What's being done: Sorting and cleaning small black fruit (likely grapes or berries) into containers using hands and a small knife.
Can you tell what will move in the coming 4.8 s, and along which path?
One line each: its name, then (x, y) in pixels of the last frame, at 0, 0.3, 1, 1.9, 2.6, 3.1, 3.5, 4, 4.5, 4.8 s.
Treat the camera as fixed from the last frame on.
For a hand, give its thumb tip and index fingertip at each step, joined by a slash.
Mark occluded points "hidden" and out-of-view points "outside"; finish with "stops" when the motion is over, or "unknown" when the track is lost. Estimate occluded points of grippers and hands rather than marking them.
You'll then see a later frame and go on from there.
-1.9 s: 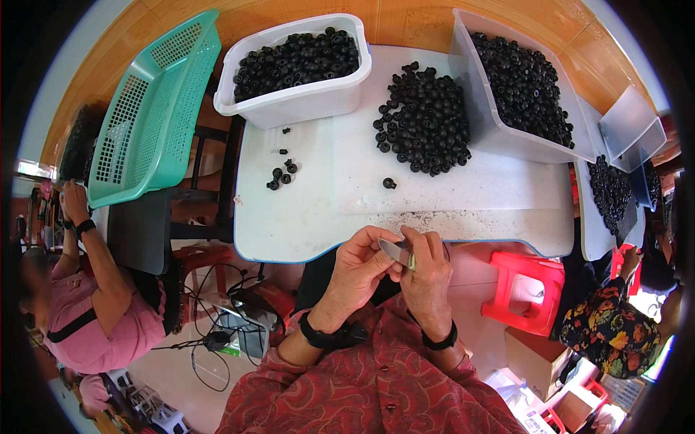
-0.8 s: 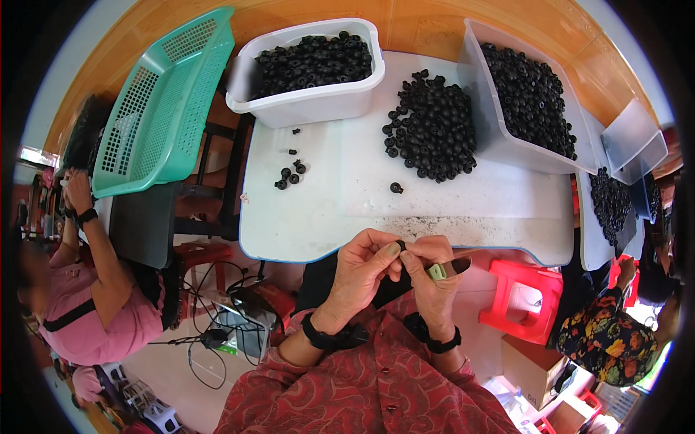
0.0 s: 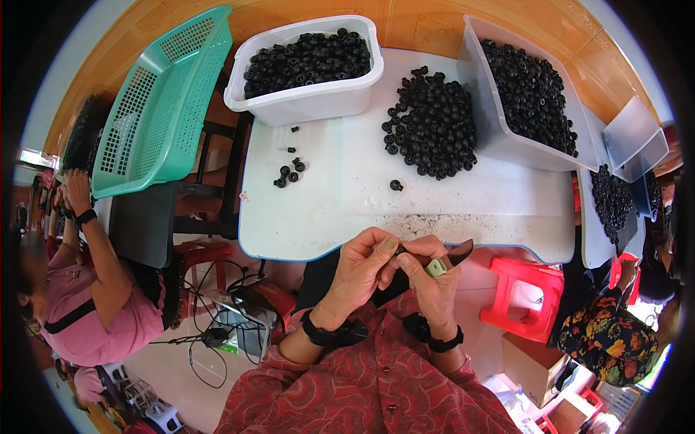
small knife with pale green handle: (445, 263) (451, 256) (447, 254) (408, 261) (406, 260) (421, 254) (444, 258) (439, 259) (434, 272) (434, 274)
small round black piece: (400, 250) (406, 248) (403, 248) (403, 246) (404, 246) (402, 266) (396, 253) (391, 263) (384, 271) (386, 273)
left hand: (388, 240)/(397, 244) (394, 245)/(403, 242) (391, 243)/(399, 242) (387, 246)/(398, 240) (388, 248)/(397, 241) (391, 259)/(396, 254) (385, 249)/(390, 246) (378, 257)/(385, 256) (371, 266)/(378, 263) (373, 269)/(382, 263)
right hand: (403, 258)/(409, 249) (413, 252)/(413, 250) (415, 248)/(410, 252) (409, 256)/(406, 233) (406, 261)/(407, 231) (416, 248)/(420, 230) (407, 256)/(404, 254) (405, 257)/(399, 264) (395, 268)/(393, 275) (399, 270)/(394, 279)

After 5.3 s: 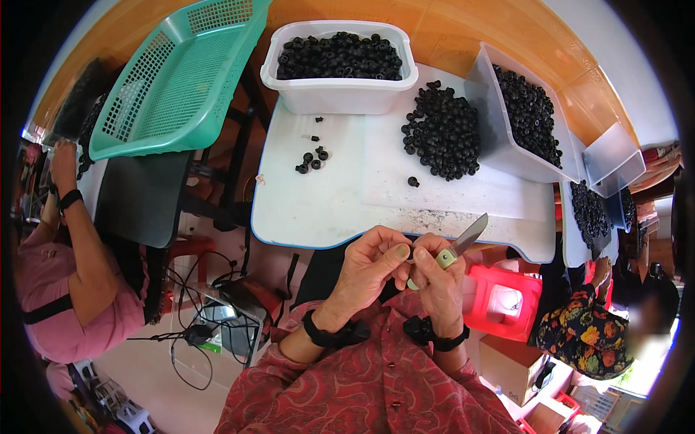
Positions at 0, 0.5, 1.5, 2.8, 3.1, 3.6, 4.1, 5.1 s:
small knife with pale green handle: (452, 252) (447, 246) (450, 243) (452, 243) (424, 255) (409, 257) stops
left hand: (401, 248)/(406, 243) (397, 242)/(403, 236) (394, 233)/(405, 230) (399, 244)/(405, 234) (396, 239)/(404, 231) (390, 239)/(402, 233) (394, 241)/(404, 235) (393, 244)/(399, 237)
right hand: (421, 248)/(416, 256) (420, 241)/(413, 249) (420, 239)/(414, 244) (422, 237)/(417, 245) (417, 247)/(414, 229) (410, 255)/(408, 226) stops

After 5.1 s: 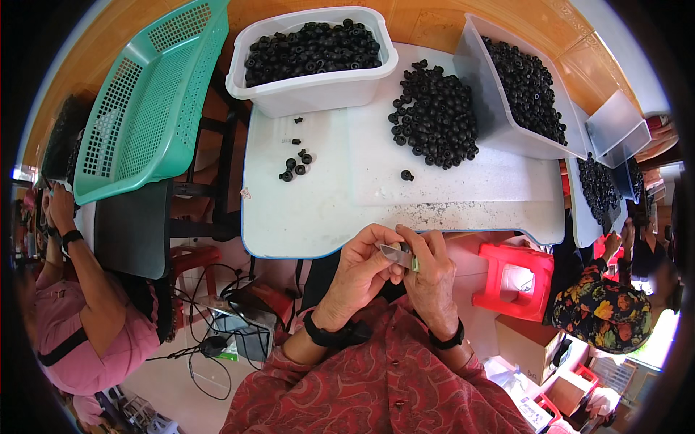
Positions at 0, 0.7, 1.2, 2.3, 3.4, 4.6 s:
small knife with pale green handle: (407, 259) (419, 245) (445, 248) stops
right hand: (409, 254)/(404, 229) (417, 244)/(414, 226) (407, 247)/(407, 252) (407, 254)/(404, 250) (413, 247)/(413, 257) (416, 248)/(406, 245)

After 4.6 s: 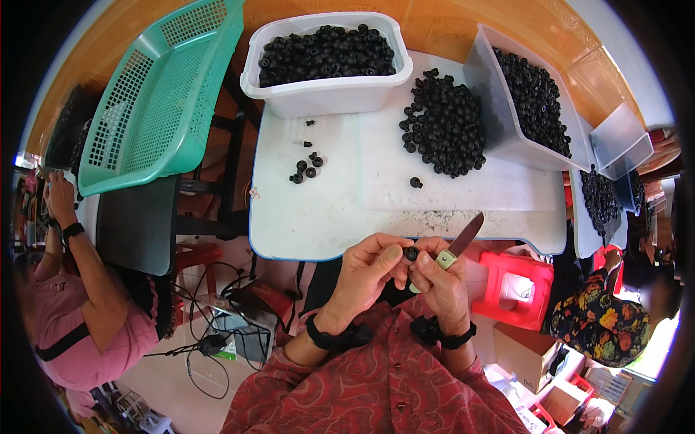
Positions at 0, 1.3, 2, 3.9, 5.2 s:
small knife with pale green handle: (452, 253) (457, 248) (456, 249) (463, 249) (420, 261)
small round black piece: (410, 253) (420, 231) hidden hidden hidden
small round black piece: (416, 182) (416, 182) (416, 182) (423, 239) (420, 248)
left hand: (396, 248)/(407, 245) (411, 231)/(413, 227) (352, 64)/(359, 67) (414, 235)/(418, 230) (405, 249)/(414, 242)
right hand: (424, 254)/(414, 250) (426, 240)/(426, 249) (426, 244)/(425, 250) (435, 238)/(429, 236) (425, 260)/(421, 232)

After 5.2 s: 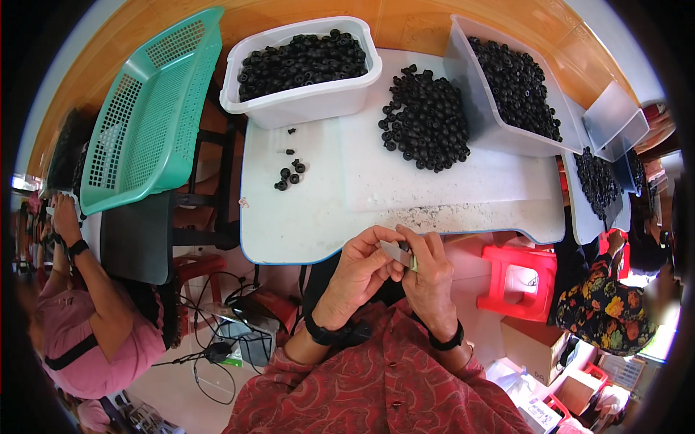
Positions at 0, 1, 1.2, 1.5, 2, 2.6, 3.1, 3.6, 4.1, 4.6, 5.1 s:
small knife with pale green handle: (406, 258) (416, 243) (433, 246) (446, 250) (442, 249) (443, 252) (419, 260) (402, 263) (403, 262) (408, 253) (402, 262)
small round black piece: (404, 245) (401, 260) (398, 251) (397, 247) (399, 252) (398, 254) (397, 252) (396, 250) (397, 249) (395, 260) (396, 249)
left hand: (388, 247)/(397, 239) (389, 257)/(397, 250) (387, 249)/(393, 244) (387, 248)/(393, 242) (388, 247)/(393, 244) (387, 252)/(393, 246) (385, 252)/(392, 245) (381, 254)/(390, 244) (385, 256)/(390, 245) (383, 262)/(387, 255) (382, 253)/(387, 244)
right hand: (412, 257)/(404, 230) (416, 246)/(414, 224) (415, 239)/(413, 227) (407, 245)/(406, 249) (411, 245)/(406, 252) (408, 251)/(405, 257) (410, 252)/(406, 237) (409, 262)/(401, 230) (411, 262)/(402, 230) (413, 255)/(407, 231) (411, 262)/(399, 232)

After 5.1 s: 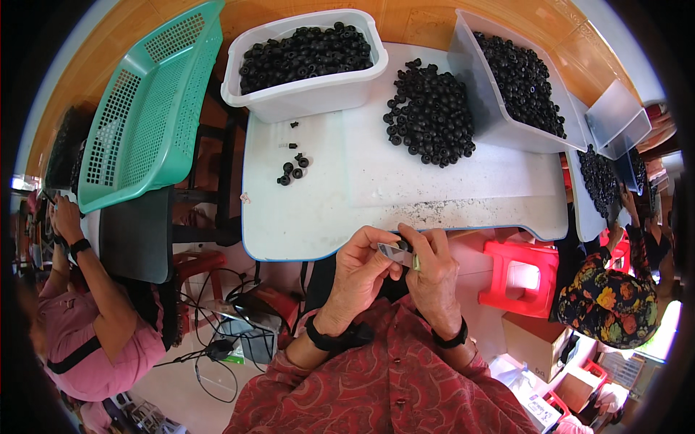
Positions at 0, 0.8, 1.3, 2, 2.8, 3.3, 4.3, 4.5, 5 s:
small knife with pale green handle: (408, 258) (408, 257) (407, 259) (440, 252) (438, 259) (439, 255) (446, 244) (445, 245) (430, 255)
right hand: (416, 258)/(406, 228) (418, 253)/(410, 228) (412, 254)/(402, 229) (405, 250)/(402, 237) (401, 249)/(404, 242) (402, 248)/(407, 245) (415, 242)/(412, 253) (413, 245)/(409, 252) (418, 244)/(412, 228)

